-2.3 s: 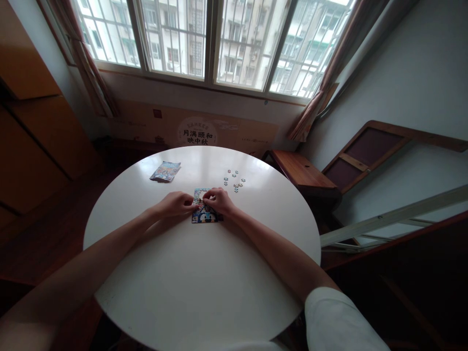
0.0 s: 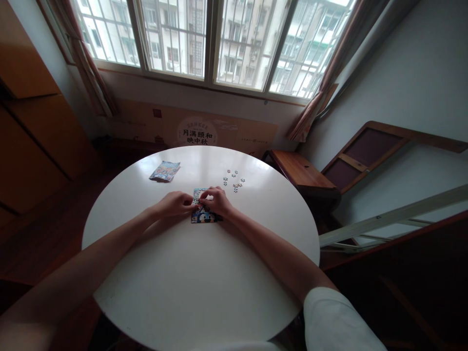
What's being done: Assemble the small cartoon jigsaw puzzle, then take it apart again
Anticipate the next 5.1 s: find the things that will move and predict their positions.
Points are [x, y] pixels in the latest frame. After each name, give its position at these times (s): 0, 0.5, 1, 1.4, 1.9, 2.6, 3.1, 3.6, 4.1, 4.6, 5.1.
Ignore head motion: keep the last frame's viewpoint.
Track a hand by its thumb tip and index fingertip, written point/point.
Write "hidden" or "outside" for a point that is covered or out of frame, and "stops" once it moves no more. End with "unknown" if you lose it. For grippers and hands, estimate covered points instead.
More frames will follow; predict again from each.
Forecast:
left hand: [198, 206]/[184, 209] [199, 206]/[183, 209] [199, 206]/[183, 209] [199, 206]/[183, 209] [199, 206]/[184, 209] [199, 207]/[183, 209] [199, 206]/[194, 202] [197, 205]/[198, 202] [194, 205]/[199, 203] [194, 204]/[199, 204] [193, 207]/[198, 208]
right hand: [200, 200]/[201, 201] [200, 201]/[200, 201] [204, 200]/[200, 201] [205, 199]/[201, 201] [205, 198]/[200, 200] [212, 196]/[203, 200] [211, 196]/[202, 199] [221, 189]/[214, 189] [218, 193]/[213, 192] stops

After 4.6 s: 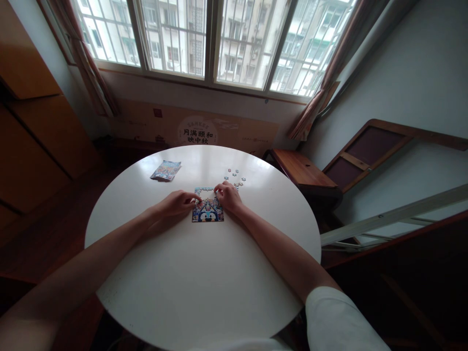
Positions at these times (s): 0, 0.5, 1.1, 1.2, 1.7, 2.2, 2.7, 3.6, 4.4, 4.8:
right hand: [219, 192]/[214, 191] [219, 192]/[214, 192] [218, 192]/[213, 192] [219, 191]/[213, 190] [245, 182]/[243, 181] [243, 185]/[241, 183] [243, 185]/[242, 183] stops

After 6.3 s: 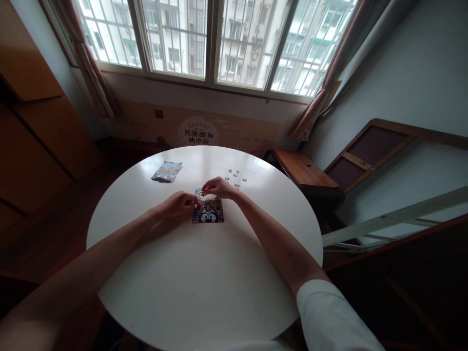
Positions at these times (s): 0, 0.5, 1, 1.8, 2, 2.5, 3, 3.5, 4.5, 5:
small colorful jigsaw piece: [203, 193] [203, 195] [203, 195] [206, 192] [206, 192] [206, 192] [203, 196] [203, 197] [211, 194] [213, 196]
right hand: [205, 193]/[202, 191] [204, 197]/[202, 196] [204, 198]/[202, 196] [208, 193]/[205, 193] [208, 194]/[204, 193] [208, 193]/[204, 194] [203, 199]/[204, 196] [203, 199]/[203, 196] [210, 195]/[209, 194] [214, 197]/[212, 196]

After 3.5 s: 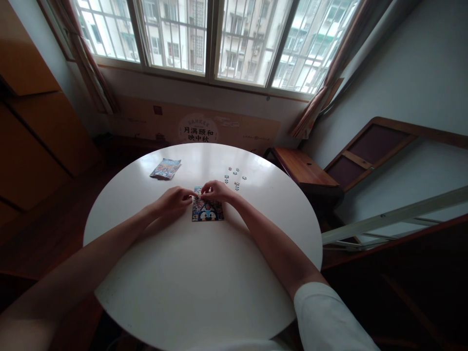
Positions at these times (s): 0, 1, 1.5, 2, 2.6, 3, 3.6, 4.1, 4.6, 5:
small colorful jigsaw piece: [201, 195] [209, 192] [211, 194] [212, 190] [213, 194] [214, 195] [214, 196] [212, 197] [215, 193] [218, 193]
right hand: [202, 198]/[202, 194] [209, 193]/[207, 192] [212, 195]/[211, 195] [213, 193]/[211, 191] [214, 196]/[213, 196] [214, 197]/[214, 196] [214, 199]/[213, 194] [214, 200]/[212, 196] [217, 194]/[215, 194] [219, 195]/[217, 193]

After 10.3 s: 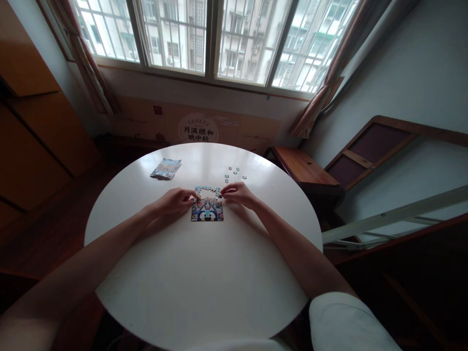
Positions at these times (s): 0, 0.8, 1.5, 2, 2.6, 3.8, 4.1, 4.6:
small dark blue jigsaw piece: hidden [218, 194] [216, 189] [219, 190] [228, 200] stops
right hand: [222, 196]/[221, 193] [224, 195]/[222, 195] [213, 188]/[213, 187] [220, 189]/[218, 185] [228, 198]/[224, 198] [230, 200]/[233, 201] [231, 206]/[231, 202] [232, 200]/[227, 198]

